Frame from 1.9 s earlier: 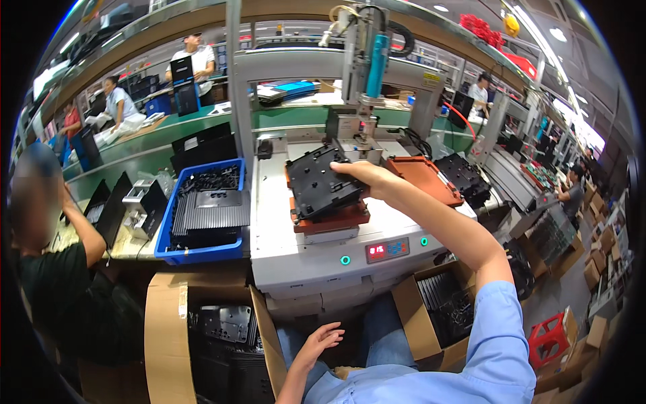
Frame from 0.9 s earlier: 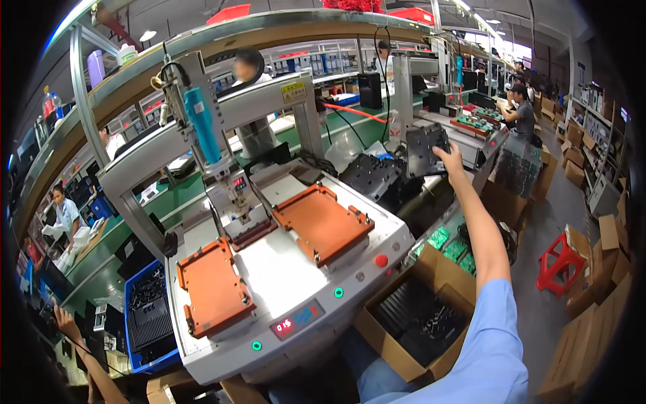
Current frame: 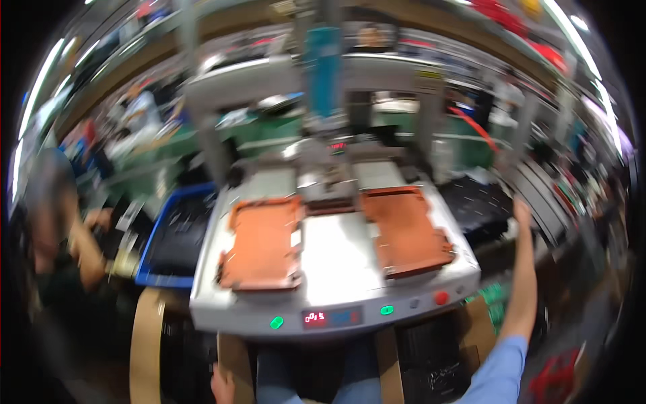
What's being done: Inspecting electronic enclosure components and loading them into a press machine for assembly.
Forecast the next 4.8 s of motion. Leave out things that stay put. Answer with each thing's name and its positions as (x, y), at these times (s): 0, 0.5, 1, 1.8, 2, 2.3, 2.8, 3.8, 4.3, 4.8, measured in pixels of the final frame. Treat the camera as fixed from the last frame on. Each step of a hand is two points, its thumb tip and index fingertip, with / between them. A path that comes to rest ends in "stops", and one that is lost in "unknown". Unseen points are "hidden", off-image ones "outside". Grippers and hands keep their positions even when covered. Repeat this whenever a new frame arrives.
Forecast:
black ribbed enclosure cover: (201, 339) (201, 339) (210, 335) (205, 333) (205, 335) (207, 336) (185, 347) (301, 391) (305, 382) (270, 376)
black ribbed enclosure cover: hidden hidden hidden hidden hidden hidden (208, 363) outside (294, 388) (269, 370)
left hand: (235, 366)/(223, 355) (234, 361)/(232, 358) (218, 342)/(212, 343) (214, 338)/(210, 339) (212, 342)/(209, 340) (212, 343)/(207, 340) (184, 359)/(184, 353) (275, 379)/(293, 383) (276, 380)/(287, 375) (279, 383)/(286, 371)
right hand: (530, 202)/(532, 205) (496, 298)/(489, 289) outside outside outside outside outside/(313, 403) (326, 376)/(327, 370) (359, 376)/(364, 369) (281, 375)/(288, 360)

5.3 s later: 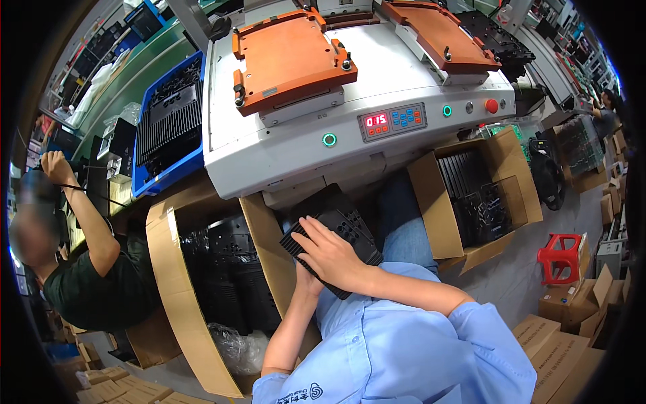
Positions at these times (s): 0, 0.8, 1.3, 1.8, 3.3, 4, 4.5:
black ribbed enclosure cover: (333, 242) (328, 243) (323, 240) (324, 241) (319, 251) (332, 259) (340, 253)
black ribbed enclosure cover: (325, 202) (336, 201) (340, 211) (332, 204) (333, 210) (347, 219) (338, 200)
small plastic insert strip: hidden hidden hidden hidden (480, 193) (501, 187) (370, 207)
left hand: (299, 244)/(313, 231) (305, 240)/(315, 235) (292, 239)/(310, 230) (289, 240)/(306, 229) (285, 245)/(301, 234) (298, 248)/(316, 238) (307, 247)/(323, 239)
right hand: (305, 254)/(299, 233) (358, 227)/(356, 218) (446, 201)/(440, 197) (484, 206)/(489, 198) (479, 200)/(482, 194) (506, 184)/(503, 178) (378, 215)/(383, 209)

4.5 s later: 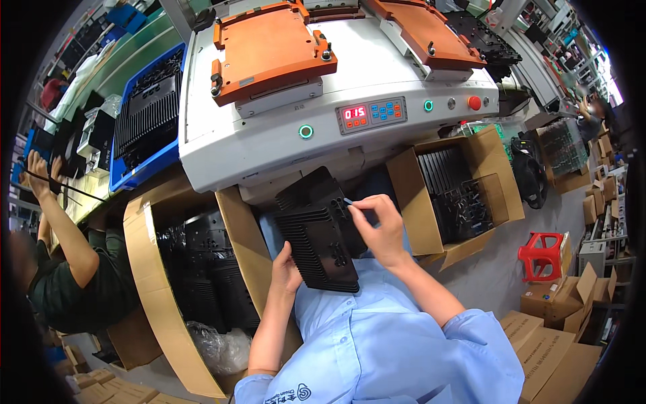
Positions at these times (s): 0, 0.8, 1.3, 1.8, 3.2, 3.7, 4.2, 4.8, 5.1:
black ribbed enclosure cover: (316, 195) (313, 191) (314, 192) (313, 196) (303, 190) (307, 196) stops
small plastic insert strip: hidden hidden hidden hidden (471, 204) (469, 185) (344, 226) stops
left hand: (284, 242)/(301, 235) (287, 243)/(302, 234) (296, 246)/(306, 233) (291, 251)/(299, 236) (277, 234)/(294, 225) (291, 232)/(303, 228) (292, 233)/(303, 227) (292, 233)/(303, 230) (297, 235)/(306, 230)
right hand: (357, 210)/(361, 204) (346, 209)/(353, 208) (348, 211)/(357, 213) (349, 217)/(358, 217) (470, 205)/(473, 204) (466, 189)/(471, 190) (339, 232)/(350, 229) (341, 233)/(352, 226) (344, 235)/(351, 221)

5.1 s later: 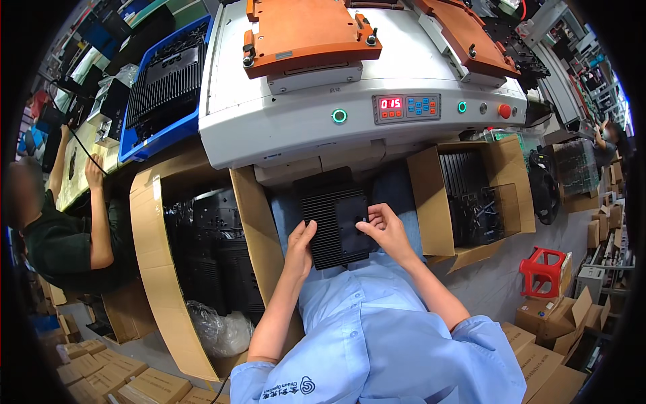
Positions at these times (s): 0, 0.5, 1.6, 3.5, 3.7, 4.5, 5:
black ribbed enclosure cover: (335, 228) (335, 233) (334, 233) (333, 232) (335, 232) (329, 230) (319, 242)
left hand: (311, 222)/(320, 217) (323, 225)/(307, 202) (288, 222)/(326, 214) (296, 216)/(326, 212) (299, 215)/(326, 212) (315, 216)/(323, 208) (319, 215)/(323, 208)
right hand: (358, 226)/(367, 213) (358, 231)/(366, 222) (360, 216)/(360, 212) (367, 201)/(365, 202) (369, 202)/(364, 205) (361, 206)/(363, 202) (344, 205)/(351, 181)

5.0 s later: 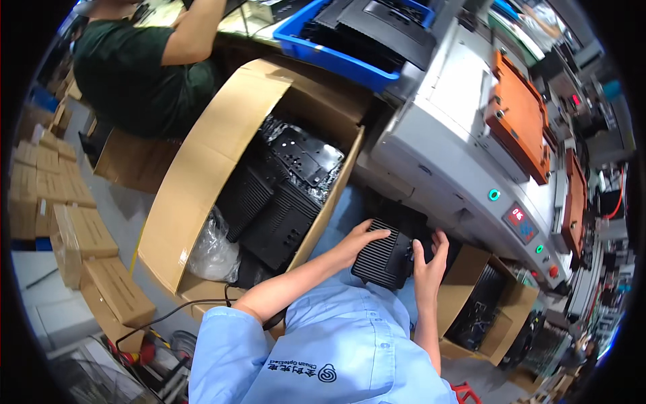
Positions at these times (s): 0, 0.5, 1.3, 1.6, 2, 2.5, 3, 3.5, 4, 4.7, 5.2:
black ribbed enclosure cover: (385, 255) (383, 256) (373, 245) (311, 179) (311, 147) (300, 142) (302, 145) (314, 149) stops
black ribbed enclosure cover: (306, 156) (298, 152) (319, 156) (480, 227) (451, 245) (447, 252) (421, 247) (384, 224) (391, 230) (395, 234) (397, 234)
small plastic insert strip: hidden hidden hidden hidden hidden hidden hidden hidden (495, 311) (479, 314) (495, 328)
left hand: (387, 232)/(389, 227) (387, 230)/(388, 220) (371, 217)/(376, 207) (291, 176)/(295, 167) (291, 141)/(299, 139) (290, 138)/(286, 138) (306, 162)/(293, 158) (364, 227)/(379, 226) (379, 228)/(382, 221) (382, 233)/(385, 227) (386, 237)/(387, 230)
right hand: (416, 241)/(434, 228) (311, 164)/(325, 133) (362, 181)/(367, 171) (484, 262)/(486, 245) (467, 275)/(468, 260) (462, 279)/(462, 270) (443, 278)/(444, 269) (372, 277)/(384, 257) (498, 313)/(503, 312) (473, 325)/(475, 320) (493, 330)/(496, 330)

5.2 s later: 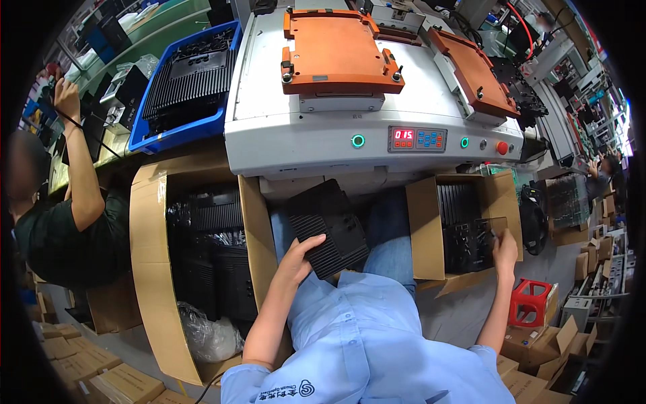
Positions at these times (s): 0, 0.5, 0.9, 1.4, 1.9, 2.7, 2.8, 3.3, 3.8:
black ribbed enclosure cover: (327, 229) (330, 228) (331, 227) (337, 236) (220, 233) (222, 204) (220, 205) (216, 211) (216, 211)
small plastic insert strip: (496, 234) (361, 211) (357, 211) hidden hidden hidden hidden hidden hidden
left hand: (322, 237)/(322, 230) (331, 245)/(332, 232) (335, 248)/(336, 233) (336, 255)/(338, 238) (228, 240)/(225, 227) (233, 210)/(219, 218) (231, 211)/(219, 217) (236, 240)/(213, 229) (212, 290)/(190, 279)
right hand: (495, 238)/(498, 236) (367, 221)/(368, 210) (363, 219)/(366, 208) (362, 219)/(362, 214) (341, 234)/(338, 212) (352, 253)/(349, 244) (352, 253)/(347, 245) (352, 257)/(349, 249) (349, 258)/(346, 251)

